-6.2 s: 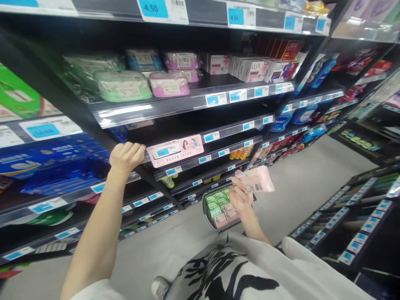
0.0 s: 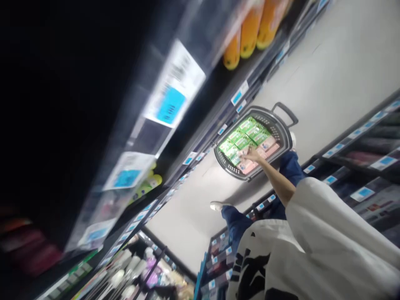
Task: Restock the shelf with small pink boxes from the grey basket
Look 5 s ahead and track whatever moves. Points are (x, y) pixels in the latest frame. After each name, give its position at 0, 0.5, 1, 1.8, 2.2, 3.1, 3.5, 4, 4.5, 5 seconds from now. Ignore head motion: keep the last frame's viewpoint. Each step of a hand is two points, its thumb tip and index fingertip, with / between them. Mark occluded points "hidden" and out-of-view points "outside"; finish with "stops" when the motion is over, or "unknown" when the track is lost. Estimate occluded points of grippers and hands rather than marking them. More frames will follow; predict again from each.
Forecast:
small pink soap box: hidden (242, 204) (225, 245) outside hidden hidden hidden outside hidden hidden

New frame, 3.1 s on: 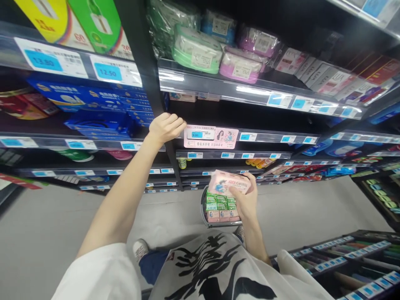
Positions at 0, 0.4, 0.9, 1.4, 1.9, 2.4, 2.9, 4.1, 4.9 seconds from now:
small pink soap box: (229, 184) (227, 191) (221, 181) (216, 153) (192, 104) (186, 98) (180, 93) hidden hidden
left hand: (184, 121)/(180, 129) (183, 122)/(180, 129) (184, 122)/(181, 129) (186, 121)/(186, 127) (184, 122)/(184, 129) (186, 123)/(183, 129) (185, 122)/(182, 129) (207, 187)/(210, 184) (212, 218)/(210, 210)
right hand: (230, 186)/(241, 176) (223, 194)/(238, 189) (224, 178)/(219, 176) (225, 153)/(223, 144) (205, 101)/(205, 96) unknown

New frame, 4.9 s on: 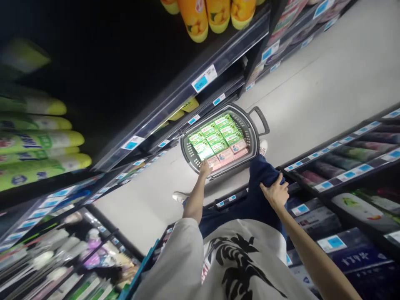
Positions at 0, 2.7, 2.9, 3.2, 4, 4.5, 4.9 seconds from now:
small pink soap box: (214, 163) outside outside outside outside outside outside
left hand: (211, 168)/(206, 159) outside outside outside outside outside outside
right hand: (261, 182)/(282, 173) outside unknown

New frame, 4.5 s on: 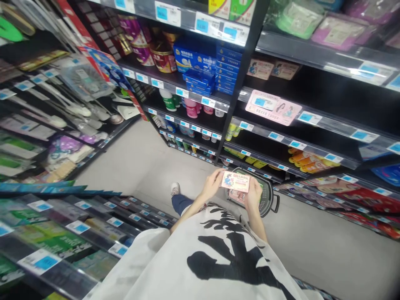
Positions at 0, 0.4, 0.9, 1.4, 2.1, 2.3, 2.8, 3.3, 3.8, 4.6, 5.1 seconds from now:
small pink soap box: (236, 182) (237, 181) (241, 176) (224, 174) (220, 172) (221, 172) (221, 173) (222, 171) (230, 174) (238, 179) (247, 183)
left hand: (223, 173)/(226, 171) (232, 181)/(230, 167) (239, 184)/(241, 166) (235, 184)/(231, 165) (229, 187)/(230, 164) (231, 187)/(229, 164) (233, 180)/(227, 164) (232, 180)/(226, 167) (229, 181)/(231, 166) (246, 190)/(247, 170) (245, 190)/(253, 173)
right hand: (253, 177)/(245, 177) (250, 176)/(246, 179) (253, 172)/(249, 175) (247, 182)/(236, 180) (245, 181)/(238, 181) (245, 180)/(238, 180) (241, 179)/(246, 193) (233, 173)/(236, 184) (230, 173)/(232, 165) unknown

